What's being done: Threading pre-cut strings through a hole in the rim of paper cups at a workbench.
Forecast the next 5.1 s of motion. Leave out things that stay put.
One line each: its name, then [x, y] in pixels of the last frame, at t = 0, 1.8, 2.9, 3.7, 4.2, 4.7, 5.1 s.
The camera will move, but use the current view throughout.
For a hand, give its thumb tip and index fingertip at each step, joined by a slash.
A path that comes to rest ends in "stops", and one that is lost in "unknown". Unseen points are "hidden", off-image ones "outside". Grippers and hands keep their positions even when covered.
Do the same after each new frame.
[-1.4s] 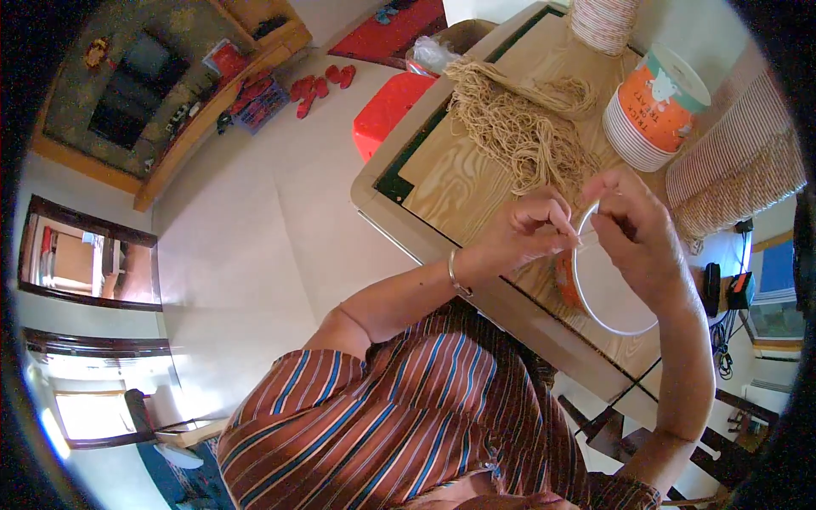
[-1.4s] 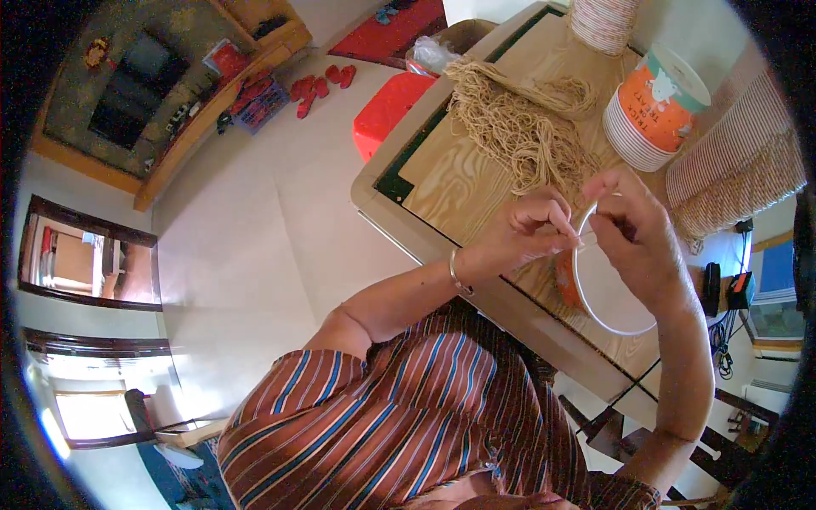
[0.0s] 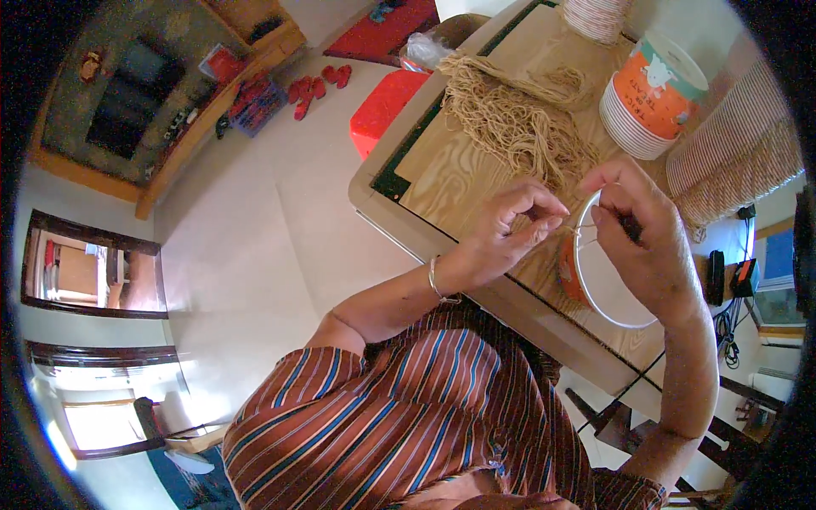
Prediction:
orange paper cup with white interior: [612, 265] [619, 228] [623, 237] [615, 247] [615, 240] [614, 277] [623, 284]
tan twine string: [584, 228] [648, 219] [665, 208] [633, 209] [629, 210] [633, 217] [613, 232]
left hand: [556, 222]/[558, 219] [574, 283]/[596, 278] [598, 191]/[600, 189] [620, 212]/[623, 199] [604, 186]/[604, 164] [585, 241]/[586, 211] [607, 187]/[609, 199]
right hand: [600, 214]/[597, 188] [703, 196]/[702, 185] [715, 228]/[692, 224] [629, 215]/[631, 184] [650, 217]/[638, 222] [651, 231]/[633, 238] [638, 247]/[619, 247]

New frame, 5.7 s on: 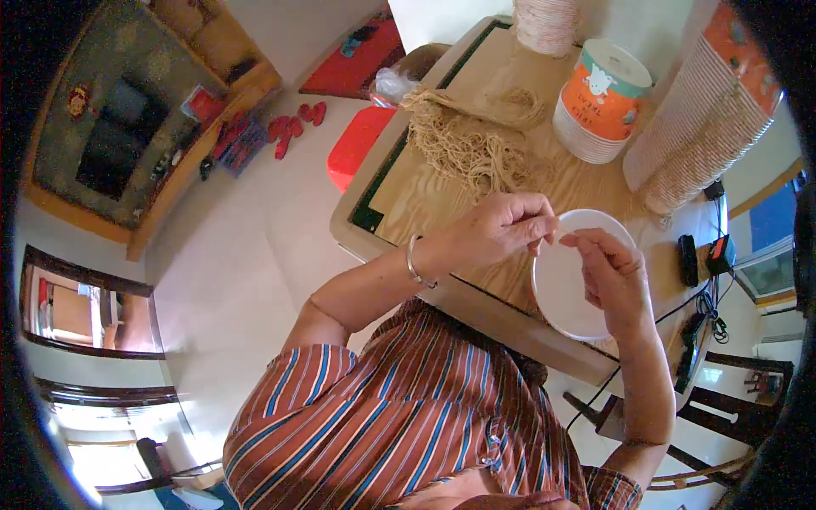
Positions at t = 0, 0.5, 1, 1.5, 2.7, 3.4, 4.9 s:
tan twine string: [557, 240] [571, 244] [565, 248] [566, 250] [566, 253] [560, 256] [557, 252]
left hand: [554, 225]/[549, 243] [568, 254]/[558, 246] [561, 254]/[554, 246] [555, 252]/[555, 242] [551, 251]/[556, 245] [544, 235]/[552, 226] [540, 244]/[549, 233]
right hand: [582, 244]/[568, 244] [562, 261]/[559, 234] [562, 256]/[564, 261] [565, 258]/[572, 258] [574, 264]/[577, 264] [567, 260]/[566, 265] [564, 251]/[559, 257]

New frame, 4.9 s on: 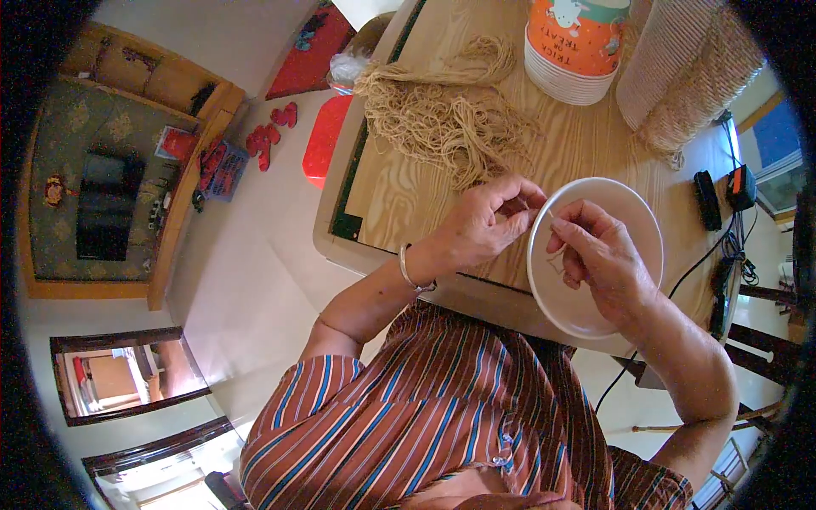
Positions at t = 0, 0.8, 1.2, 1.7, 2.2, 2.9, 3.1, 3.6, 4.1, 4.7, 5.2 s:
tan twine string: [552, 222] [552, 217] [552, 215] [552, 215] [548, 213] [549, 212] [550, 212] [540, 209] [542, 198] [556, 201] [538, 209]
left hand: [530, 216]/[539, 200] [533, 213]/[538, 203] [530, 214]/[535, 204] [533, 213]/[541, 199] [530, 217]/[535, 205] [532, 217]/[539, 201] [534, 216]/[538, 205] [515, 187]/[517, 183] [525, 207]/[525, 198] [528, 211]/[535, 189] [534, 228]/[536, 208]
right hand: [559, 221]/[555, 228] [559, 217]/[554, 228] [559, 215]/[554, 226] [559, 216]/[554, 226] [559, 212]/[550, 224] [560, 213]/[553, 221] [560, 213]/[553, 222] [555, 230]/[549, 237] [557, 217]/[555, 203] [547, 203]/[549, 216] [539, 211]/[539, 223]

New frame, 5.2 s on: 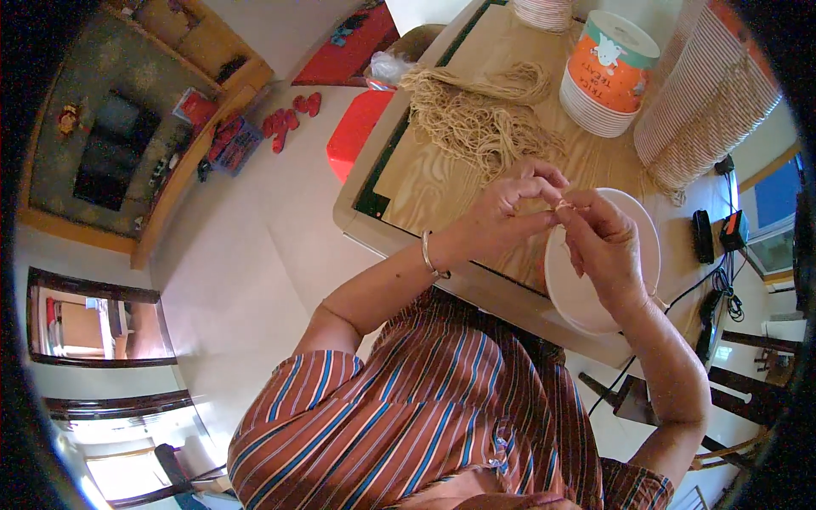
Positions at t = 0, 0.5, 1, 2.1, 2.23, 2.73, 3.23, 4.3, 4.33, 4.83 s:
orange paper cup with white interior: [598, 263] [598, 263] [598, 263] [593, 282] stops
tan twine string: [564, 207] [574, 216] [570, 227] [585, 240] [582, 238] [586, 271] [579, 263] [566, 259] [567, 259] [564, 241]
left hand: [557, 223]/[561, 206] [552, 230]/[548, 220] [557, 227]/[557, 220] [582, 238]/[575, 223] [583, 239]/[576, 224] [567, 237]/[576, 222] [568, 259]/[575, 250] [561, 261]/[551, 236] [559, 259]/[550, 237] [549, 252]/[552, 237]
right hand: [565, 207]/[563, 219] [593, 199]/[588, 208] [580, 266]/[585, 268] [586, 247]/[588, 230] [585, 244]/[587, 231] [581, 237]/[583, 248] [586, 229]/[578, 238] [575, 232]/[571, 243] stops

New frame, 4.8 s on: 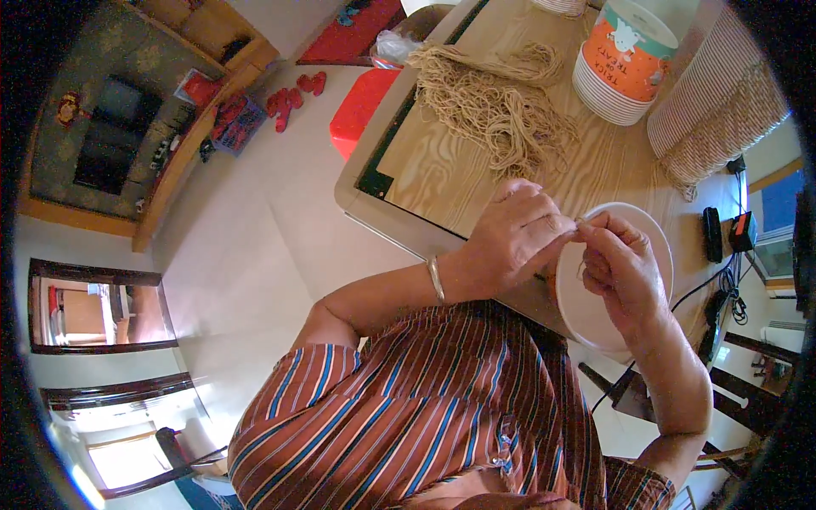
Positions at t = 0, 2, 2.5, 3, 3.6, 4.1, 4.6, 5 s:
tan twine string: [580, 233] [577, 230] [574, 229] [576, 229] [573, 233] [574, 228] [572, 231] [563, 225]
left hand: [563, 244]/[568, 228] [564, 234]/[568, 224] [561, 230]/[569, 220] [559, 232]/[568, 223] [558, 233]/[568, 223] [559, 231]/[567, 220] [562, 229]/[571, 219] [547, 209]/[550, 197]
right hand: [589, 228]/[583, 240] [587, 232]/[581, 235] [585, 230]/[583, 235] [588, 231]/[582, 232] [576, 240]/[578, 242] stops

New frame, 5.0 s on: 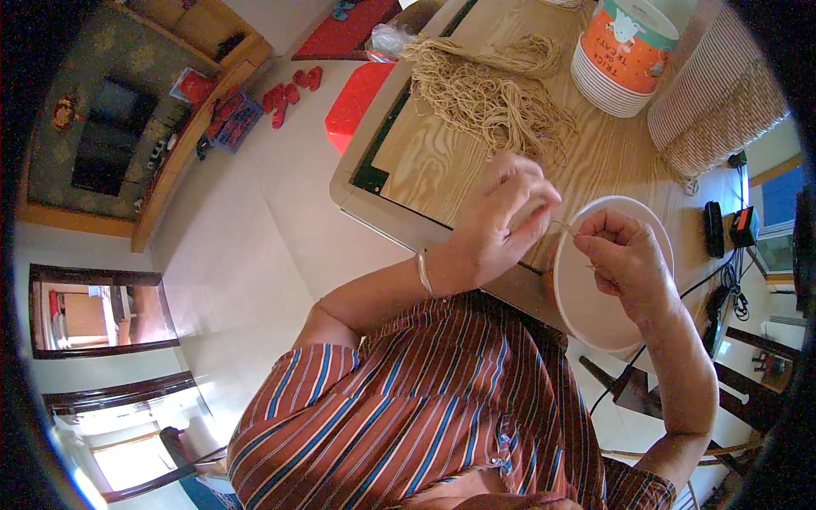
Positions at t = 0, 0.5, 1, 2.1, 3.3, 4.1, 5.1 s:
left hand: [548, 211]/[552, 199] [552, 240]/[553, 224] [559, 238]/[562, 218] [571, 229]/[565, 220] [567, 230]/[564, 220] [563, 243]/[563, 229] [562, 234]/[562, 223]

